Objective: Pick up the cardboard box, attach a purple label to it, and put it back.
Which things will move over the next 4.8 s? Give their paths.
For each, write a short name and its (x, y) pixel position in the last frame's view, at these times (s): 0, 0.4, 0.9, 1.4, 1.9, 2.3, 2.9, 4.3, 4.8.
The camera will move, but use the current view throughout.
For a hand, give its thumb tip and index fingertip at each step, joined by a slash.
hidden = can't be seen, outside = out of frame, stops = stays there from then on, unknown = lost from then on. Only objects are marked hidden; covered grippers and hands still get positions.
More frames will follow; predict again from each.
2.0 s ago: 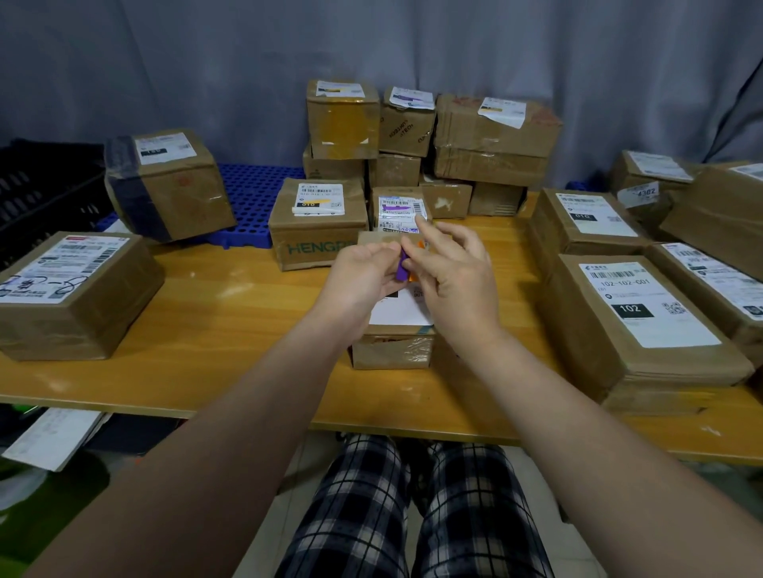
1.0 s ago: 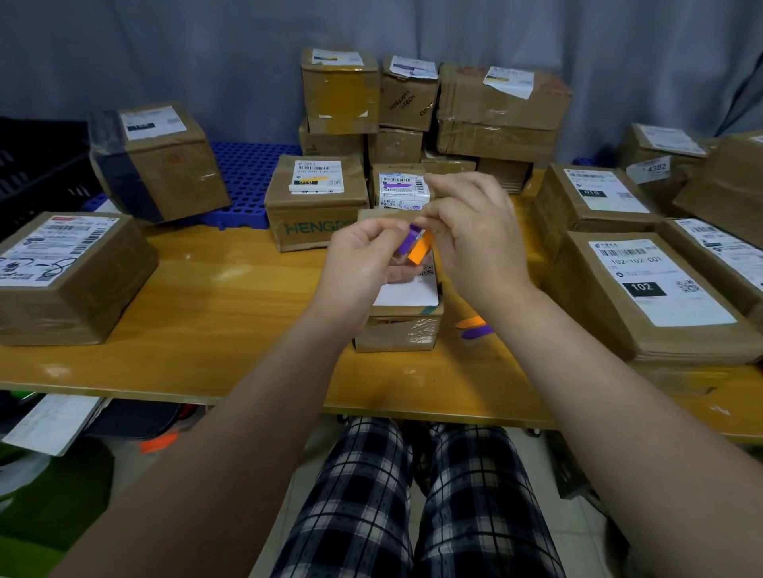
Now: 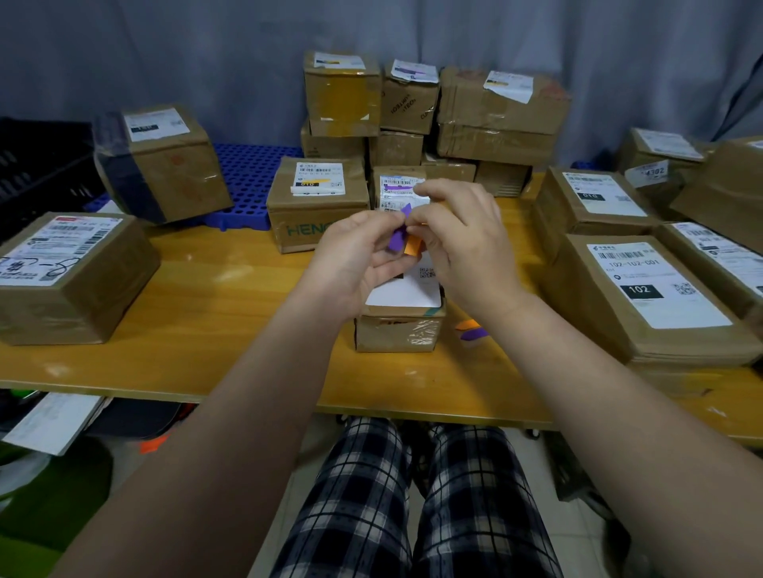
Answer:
small cardboard box with 010 shipping label: (399, 305) (399, 305) (399, 305) (399, 305) (398, 286) (408, 252) (404, 252) (458, 206) (469, 209)
purple and orange sticky label pad: (405, 240) (411, 229) (418, 239) (428, 223) (479, 290) stops
purple sticky label: hidden hidden hidden (428, 209) (471, 258) (401, 240) (397, 263) (466, 191) (466, 191)
left hand: (404, 217)/(410, 219) (413, 210)/(413, 220) (415, 217)/(419, 224) (428, 223)/(435, 216) (384, 249)/(364, 229) (382, 239)/(384, 219) (389, 256)/(374, 226) (410, 209)/(404, 178) (255, 170)/(243, 136)
right hand: (417, 215)/(417, 215) (418, 223)/(429, 219) (431, 215)/(428, 215) (444, 211)/(441, 214) (489, 254)/(481, 268) (414, 238)/(417, 251) (411, 248)/(440, 250) (477, 186)/(479, 171) (316, 157)/(315, 144)

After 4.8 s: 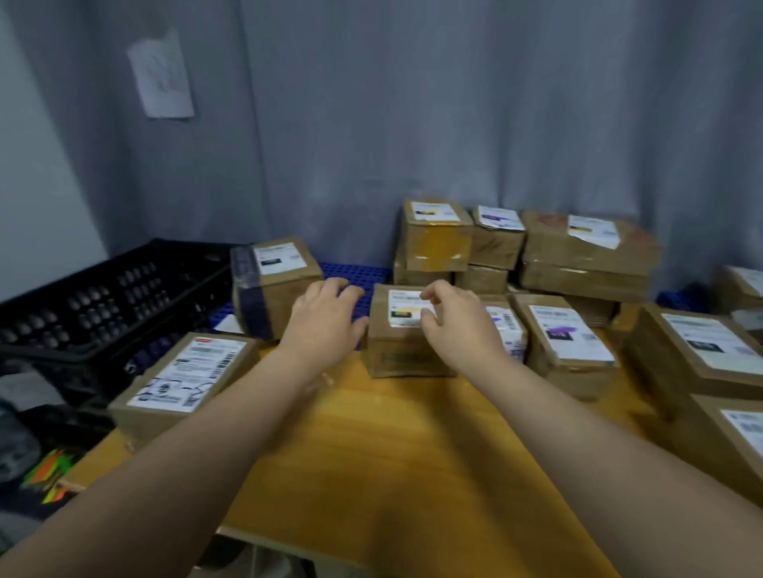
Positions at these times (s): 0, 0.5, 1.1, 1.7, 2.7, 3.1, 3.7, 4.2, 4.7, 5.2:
cardboard box with dark blue tape: (274, 284) (281, 285) (302, 224) (491, 201) (577, 493) (590, 536) stops
purple and orange sticky label pad: (590, 497) (590, 497) (590, 497) (590, 497) (590, 497) (585, 491) (590, 485) (571, 390) (529, 380) (530, 363)
left hand: (368, 312)/(359, 281) (264, 265)/(237, 282) (278, 254)/(260, 236) (409, 268)/(384, 225) (459, 414)/(483, 400) (458, 416)/(482, 403) (466, 409)/(482, 396) (523, 376)/(509, 381) (512, 364)/(516, 370) (524, 370)/(540, 361)
right hand: (425, 304)/(423, 291) (361, 286)/(359, 280) (330, 263)/(352, 234) (493, 242)/(544, 209) (587, 473)/(581, 461) (581, 507)/(590, 458) (578, 507)/(593, 476) (561, 379)/(562, 379) (536, 367)/(534, 354) (539, 369)/(532, 329)

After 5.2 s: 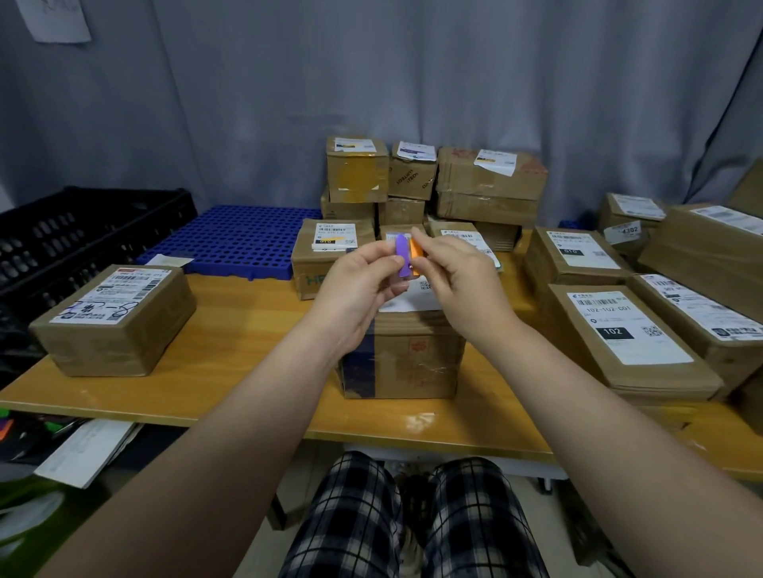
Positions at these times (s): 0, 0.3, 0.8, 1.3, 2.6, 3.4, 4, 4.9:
purple and orange sticky label pad: (408, 253) (403, 265) (405, 270) (402, 273) (406, 269) (359, 246) (429, 275) (497, 341)
orange sticky label: hidden hidden hidden hidden hidden (433, 221) (429, 248) (487, 304)
left hand: (401, 257)/(413, 248) (402, 247)/(414, 251) (400, 249)/(406, 252) (398, 249)/(407, 254) (408, 247)/(415, 252) (361, 230)/(364, 234) (440, 255)/(438, 253) (382, 277)/(391, 265)
right hand: (416, 258)/(412, 227) (411, 260)/(403, 238) (412, 258)/(408, 247) (408, 262)/(402, 249) (413, 238)/(420, 237) (437, 214)/(433, 228) (441, 243)/(433, 251) (504, 295)/(495, 311)

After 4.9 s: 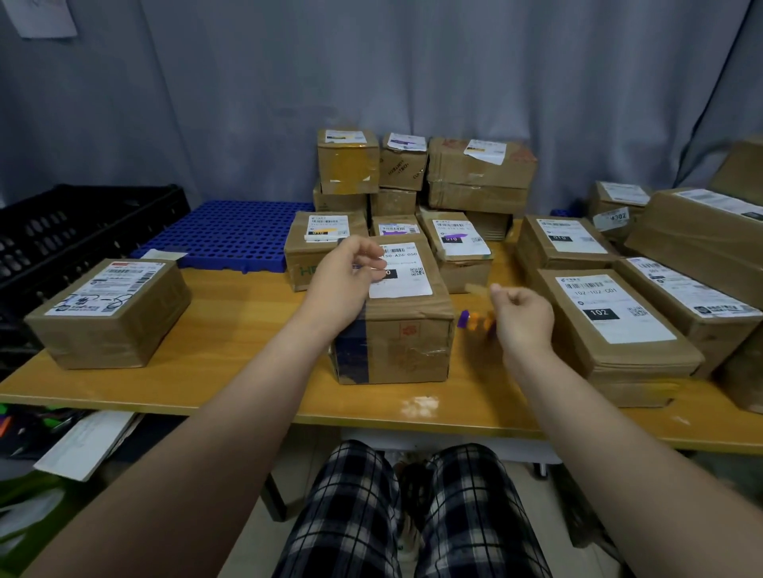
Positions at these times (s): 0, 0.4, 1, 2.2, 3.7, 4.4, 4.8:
cardboard box with dark blue tape: (392, 310) (390, 310) (390, 311) (392, 157) (388, 107) stops
cardboard box with handwriting on its label: (108, 312) (108, 312) (108, 312) (108, 312) (108, 312) (163, 260) (309, 222)
orange sticky label: (477, 290) (390, 275) (389, 283) (400, 138) hidden hidden hidden
left hand: (373, 264)/(381, 251) (367, 278)/(367, 260) (361, 281)/(382, 271) (382, 202)/(373, 143) (246, 217)/(231, 175) (192, 292)/(122, 244) (344, 286)/(271, 222)
right hand: (494, 280)/(485, 296) (403, 258)/(406, 279) (396, 263)/(413, 277) (405, 203)/(430, 132) (280, 183)/(265, 175) (213, 267)/(227, 264) (325, 236)/(355, 218)

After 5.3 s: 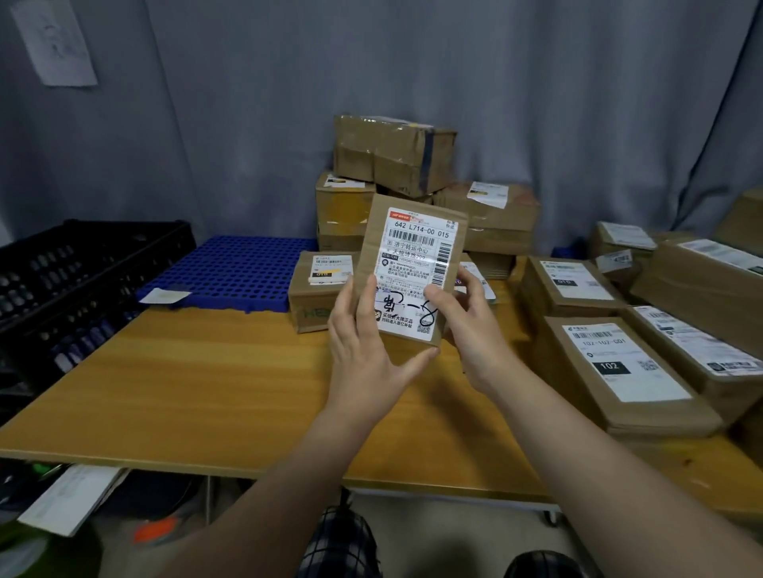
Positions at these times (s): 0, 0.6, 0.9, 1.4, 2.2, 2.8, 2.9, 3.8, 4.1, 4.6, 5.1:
cardboard box with handwriting on its label: (408, 274) (427, 351) stops
purple and orange sticky label pad: (473, 366) (473, 366) (476, 360) (481, 355) (422, 305) stops
left hand: (437, 345)/(373, 273) (413, 342)/(413, 318) (411, 341)/(414, 318) (419, 338)/(418, 317) (411, 306)/(415, 303) (414, 304)/(423, 289) (416, 305)/(426, 289) (416, 302)/(422, 288) (414, 303)/(419, 288) (409, 301)/(411, 295) (415, 298)/(419, 293)
right hand: (425, 288)/(444, 265) (478, 330)/(478, 334) (465, 367)/(482, 350) (478, 366)/(484, 345) (417, 297)/(420, 277) (420, 302)/(421, 284) (422, 304)/(423, 286) (428, 292)/(424, 270) (420, 298)/(420, 275) (417, 303)/(412, 283) (422, 297)/(417, 286)

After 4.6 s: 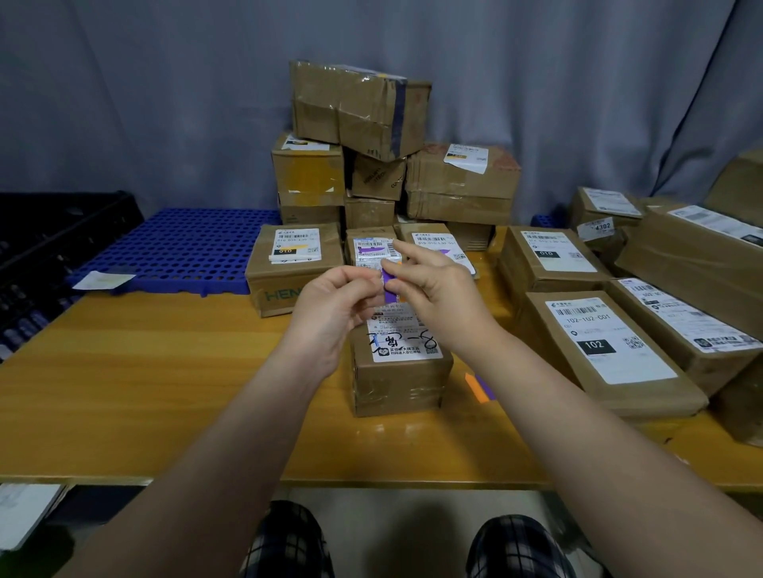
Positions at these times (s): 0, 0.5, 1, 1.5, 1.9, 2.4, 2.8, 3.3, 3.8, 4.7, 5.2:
purple and orange sticky label pad: (392, 287) (396, 286) (402, 272) (403, 274) (401, 289) (403, 289) (402, 291) (401, 292) (374, 288) hidden hidden
purple sticky label: hidden hidden hidden hidden hidden hidden hidden (393, 276) (404, 271) (388, 314) (386, 317)
left hand: (380, 283)/(382, 276) (387, 279)/(391, 274) (388, 255)/(391, 258) (389, 265)/(389, 272) (388, 267)/(389, 273) (389, 272)/(390, 278) (391, 276)/(391, 278) (388, 275)/(389, 276) (364, 272)/(364, 272) (363, 303)/(368, 295) (382, 311)/(372, 299)
right hand: (390, 284)/(384, 261) (395, 278)/(389, 264) (397, 266)/(394, 252) (393, 280)/(395, 254) (393, 268)/(403, 271) (399, 270)/(397, 273) (398, 271)/(388, 253) (404, 274)/(393, 251) (422, 257)/(417, 264) (398, 301)/(396, 311) (390, 303)/(407, 309)

